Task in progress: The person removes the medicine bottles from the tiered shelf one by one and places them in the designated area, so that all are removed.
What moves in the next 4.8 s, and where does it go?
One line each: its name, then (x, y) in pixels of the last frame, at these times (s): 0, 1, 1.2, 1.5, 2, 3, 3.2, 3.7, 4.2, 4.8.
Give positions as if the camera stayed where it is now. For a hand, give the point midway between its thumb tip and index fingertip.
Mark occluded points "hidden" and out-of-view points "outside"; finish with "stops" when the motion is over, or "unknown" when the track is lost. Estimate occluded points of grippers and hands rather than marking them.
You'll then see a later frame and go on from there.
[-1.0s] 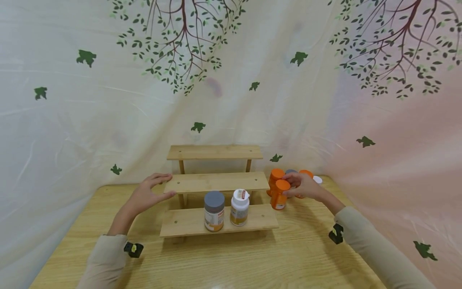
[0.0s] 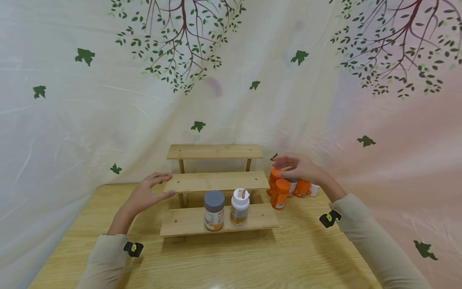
white medicine bottle with white cap and yellow label: (240, 206) (240, 206) (240, 206) (240, 207) (240, 206) (244, 200) (248, 197) (263, 184) (279, 175) (298, 171)
right hand: (275, 168) (244, 194) (242, 199) (241, 202) (240, 203) (244, 194) (248, 191) (263, 180) (280, 171) (299, 166)

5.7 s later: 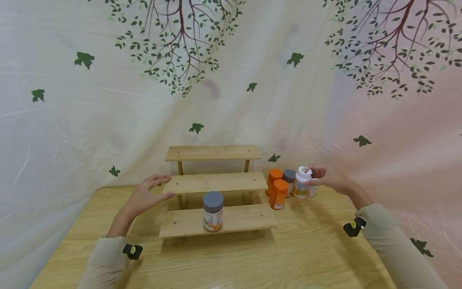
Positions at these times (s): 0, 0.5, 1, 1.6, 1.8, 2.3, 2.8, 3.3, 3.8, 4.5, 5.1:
white medicine bottle with white cap and yellow label: (302, 182) (300, 188) (297, 191) (293, 194) stops
right hand: (303, 178) (301, 184) (298, 187) (295, 190) (295, 190) (293, 190) (294, 191) (295, 191) (294, 191) (298, 187) (300, 171)

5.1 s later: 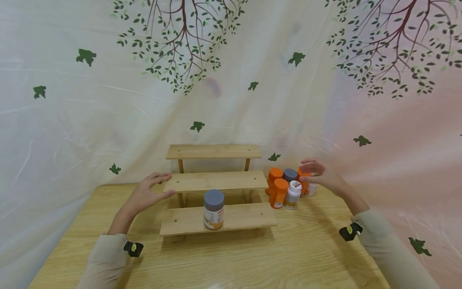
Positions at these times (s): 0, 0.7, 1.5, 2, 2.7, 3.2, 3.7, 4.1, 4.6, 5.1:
wide medicine bottle with gray cap: (214, 210) (214, 210) (214, 210) (214, 210) (214, 210) (214, 210) (214, 210) (214, 210) (220, 206) (236, 197)
right hand: (301, 171) (267, 171) (232, 189) (222, 195) (215, 201) (215, 203) (214, 204) (215, 204) (221, 200) (235, 190)

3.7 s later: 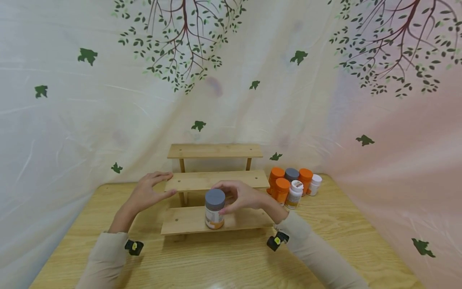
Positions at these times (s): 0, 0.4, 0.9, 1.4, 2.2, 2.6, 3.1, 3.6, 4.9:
wide medicine bottle with gray cap: (215, 209) (215, 210) (221, 206) (237, 196) (266, 182) (280, 176) (293, 174) (306, 175) (314, 183)
right hand: (215, 203) (215, 204) (222, 199) (236, 190) (266, 176) (281, 171) (294, 169) (308, 169) (315, 178)

